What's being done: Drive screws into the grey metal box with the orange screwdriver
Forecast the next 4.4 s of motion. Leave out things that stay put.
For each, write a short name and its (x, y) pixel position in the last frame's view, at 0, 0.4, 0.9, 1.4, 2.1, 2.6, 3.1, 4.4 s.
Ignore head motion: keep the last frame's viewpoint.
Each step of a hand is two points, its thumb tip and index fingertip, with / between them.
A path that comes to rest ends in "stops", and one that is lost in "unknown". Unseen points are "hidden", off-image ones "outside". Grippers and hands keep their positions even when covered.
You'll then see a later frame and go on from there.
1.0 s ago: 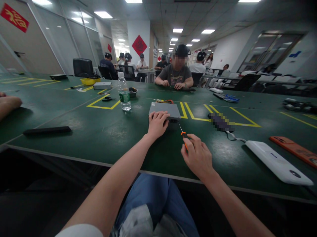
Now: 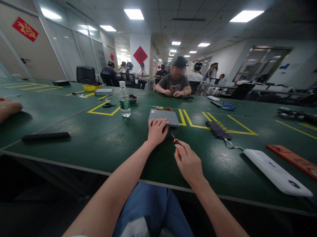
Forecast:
orange and black screwdriver: (176, 142) (176, 143) (172, 143) (174, 143) (170, 142) stops
right hand: (178, 151)/(175, 146) (176, 151)/(172, 147) (171, 150)/(170, 144) (173, 149)/(173, 144) (171, 151)/(168, 145) (171, 153)/(168, 150) (166, 153)/(166, 146) (170, 157)/(168, 152)

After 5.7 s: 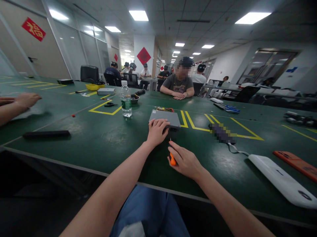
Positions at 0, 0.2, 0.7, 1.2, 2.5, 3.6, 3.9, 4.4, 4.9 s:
orange and black screwdriver: (171, 145) (173, 145) (170, 146) (172, 145) (183, 146) stops
right hand: (171, 158)/(168, 150) (171, 157)/(168, 152) (168, 161)/(169, 155) (174, 153)/(170, 150) (183, 151)/(185, 155) (182, 154)/(182, 153) (180, 154)/(183, 152) stops

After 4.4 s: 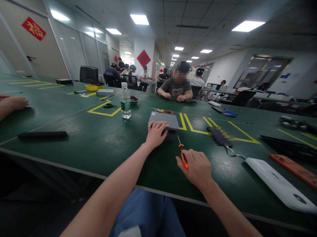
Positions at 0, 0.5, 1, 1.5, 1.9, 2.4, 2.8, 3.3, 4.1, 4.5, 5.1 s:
orange and black screwdriver: (181, 148) (181, 147) (181, 148) (181, 147) (181, 148) (181, 148) (182, 147) (181, 147) (175, 144) (174, 145) (172, 146)
right hand: (179, 157)/(181, 154) (180, 155)/(182, 153) (182, 154)/(182, 152) (182, 156)/(179, 153) (181, 156)/(180, 154) (181, 156)/(180, 155) (179, 157)/(180, 157) (180, 156)/(179, 153) (175, 156)/(173, 153) (177, 155)/(173, 154) (172, 159)/(168, 155)

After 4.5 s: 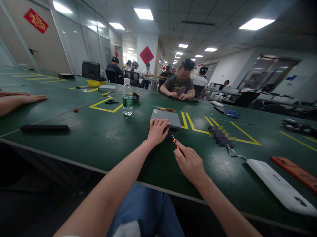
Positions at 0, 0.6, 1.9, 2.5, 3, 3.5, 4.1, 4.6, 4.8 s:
orange and black screwdriver: (176, 143) (173, 144) (170, 144) (170, 144) (171, 142) stops
right hand: (178, 153)/(174, 152) (173, 156)/(169, 153) (171, 161)/(166, 154) (170, 162)/(165, 153) (169, 163)/(166, 152) (170, 162)/(170, 149) (165, 162)/(164, 149) (167, 160)/(167, 150) (168, 159)/(166, 149)

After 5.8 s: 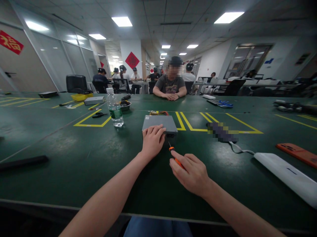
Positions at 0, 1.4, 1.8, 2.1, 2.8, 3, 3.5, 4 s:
right hand: (173, 165)/(170, 162) (171, 171)/(168, 167) (174, 166)/(172, 164) (174, 167)/(171, 161) (170, 163)/(173, 161) (167, 155)/(168, 161) (170, 153)/(172, 159) (169, 152)/(170, 158)

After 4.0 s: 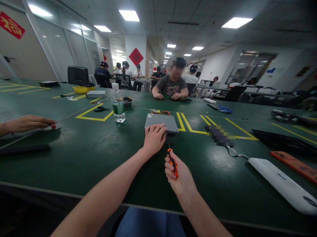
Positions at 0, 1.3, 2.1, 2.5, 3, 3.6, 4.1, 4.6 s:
orange and black screwdriver: (170, 153) (181, 154) stops
right hand: (170, 150)/(170, 156) (178, 155)/(182, 159) (182, 160)/(183, 153) (186, 160)/(181, 155) (184, 160)/(181, 153) (185, 159)/(183, 152) (185, 162)/(182, 156) (185, 162)/(182, 158)

